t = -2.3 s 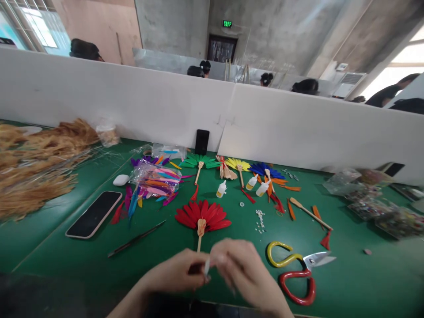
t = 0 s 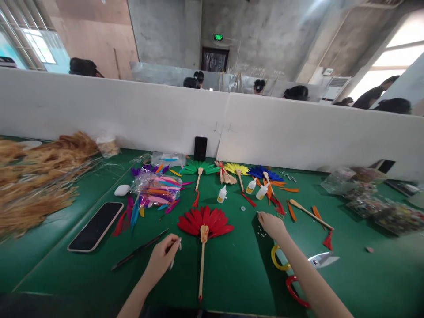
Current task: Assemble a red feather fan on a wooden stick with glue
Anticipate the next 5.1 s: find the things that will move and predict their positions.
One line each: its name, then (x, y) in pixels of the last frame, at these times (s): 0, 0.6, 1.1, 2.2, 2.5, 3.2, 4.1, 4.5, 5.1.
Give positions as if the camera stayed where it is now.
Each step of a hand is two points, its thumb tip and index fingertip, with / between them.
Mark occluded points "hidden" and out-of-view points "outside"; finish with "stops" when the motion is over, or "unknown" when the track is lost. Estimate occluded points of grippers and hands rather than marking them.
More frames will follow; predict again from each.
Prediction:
tiny white pearl bead: hidden hidden (270, 199) (221, 235) (213, 239) hidden hidden (210, 260) hidden
left hand: (182, 239)/(178, 249) (183, 238)/(179, 247) (182, 238)/(180, 247) (183, 242)/(182, 248) (192, 239)/(192, 250) (218, 236)/(209, 253) (215, 250)/(205, 266) (210, 255)/(204, 277) (208, 229)/(202, 234)
right hand: (259, 215)/(261, 220) (259, 212)/(261, 218) (267, 203)/(269, 211) (225, 234)/(222, 238) (218, 238)/(217, 242) (212, 247)/(217, 254) (213, 256)/(214, 261) (214, 265)/(214, 277) (212, 261)/(216, 278)

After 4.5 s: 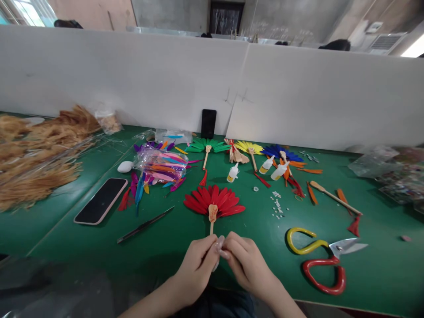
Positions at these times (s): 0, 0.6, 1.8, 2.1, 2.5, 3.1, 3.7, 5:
tiny white pearl bead: (219, 244) hidden hidden hidden hidden hidden hidden (212, 207)
left hand: (219, 239)/(212, 261) (216, 209)/(209, 213) (217, 207)/(209, 211) (218, 206)/(209, 211) (217, 206)/(209, 211) (217, 205)/(209, 211) (218, 206)/(209, 211) (210, 206)/(201, 206)

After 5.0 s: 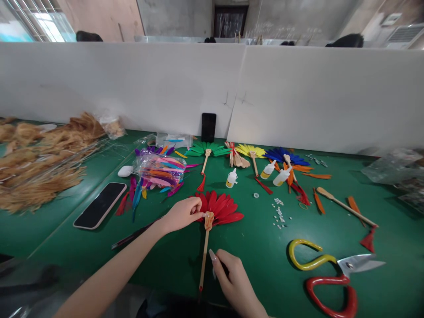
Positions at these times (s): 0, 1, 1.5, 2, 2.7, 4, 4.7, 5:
left hand: (206, 214)/(197, 214) (205, 216)/(197, 216) (205, 215)/(197, 215) (206, 214)/(197, 214) (191, 222)/(189, 234) (200, 215)/(195, 224) (207, 219)/(203, 223) (208, 218)/(203, 221)
right hand: (211, 256)/(221, 274) (211, 256)/(220, 274) (212, 256)/(220, 274) (211, 256)/(219, 275) (221, 231)/(219, 249) (214, 221)/(215, 239) (213, 253)/(216, 274) (209, 255)/(216, 277)

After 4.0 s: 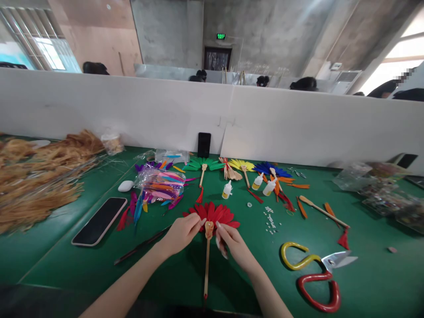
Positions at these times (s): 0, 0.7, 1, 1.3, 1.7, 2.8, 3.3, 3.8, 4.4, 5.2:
left hand: (203, 222)/(198, 231) (209, 227)/(204, 232) (210, 226)/(204, 231) (208, 224)/(202, 231) (204, 222)/(201, 228) (207, 223)/(201, 229) (195, 213)/(191, 221) (189, 214)/(186, 221) (184, 210)/(185, 213) (184, 210)/(182, 220)
right hand: (217, 225)/(218, 243) (216, 256)/(221, 277) (213, 259)/(220, 281) (213, 259)/(221, 280) (214, 259)/(221, 281) (214, 259)/(221, 280) (238, 240)/(238, 257) (245, 184)/(245, 194) (248, 186)/(247, 198) (246, 190)/(246, 198)

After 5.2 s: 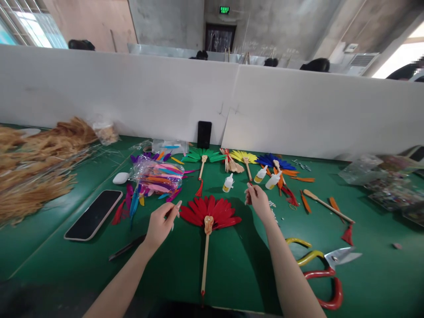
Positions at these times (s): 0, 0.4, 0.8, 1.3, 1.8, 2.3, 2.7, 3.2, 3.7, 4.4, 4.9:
left hand: (180, 207)/(178, 217) (179, 207)/(177, 216) (183, 208)/(179, 216) (211, 236)/(199, 218) (235, 284)/(219, 230) (229, 268)/(227, 233) (218, 257)/(229, 238) (202, 256)/(223, 238) (197, 241)/(205, 217) (204, 244)/(219, 229) (207, 239)/(221, 227)
right hand: (248, 184)/(247, 192) (248, 184)/(248, 195) (247, 185)/(246, 194) (232, 206)/(227, 206) (238, 265)/(213, 264) (234, 273)/(215, 270) (227, 267)/(213, 264) (222, 260)/(209, 255) (222, 257)/(208, 254) (226, 246)/(208, 237) (224, 241)/(208, 237)

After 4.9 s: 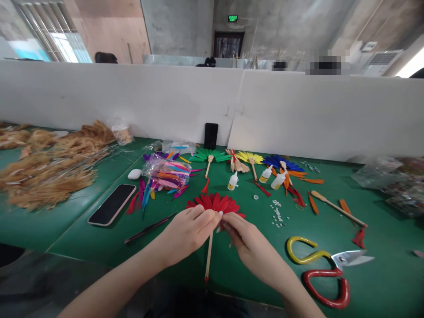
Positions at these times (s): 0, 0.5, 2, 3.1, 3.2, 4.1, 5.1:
left hand: (211, 223)/(223, 214) (209, 220)/(221, 211) (218, 218)/(224, 205) (221, 228)/(219, 242) (223, 233)/(216, 249) (216, 222)/(214, 230) (206, 218)/(202, 237)
right hand: (226, 227)/(212, 223) (224, 222)/(214, 229) (227, 223)/(218, 218) (222, 229)/(219, 212) (220, 235)/(219, 216) (218, 232)/(229, 217) (222, 233)/(231, 217)

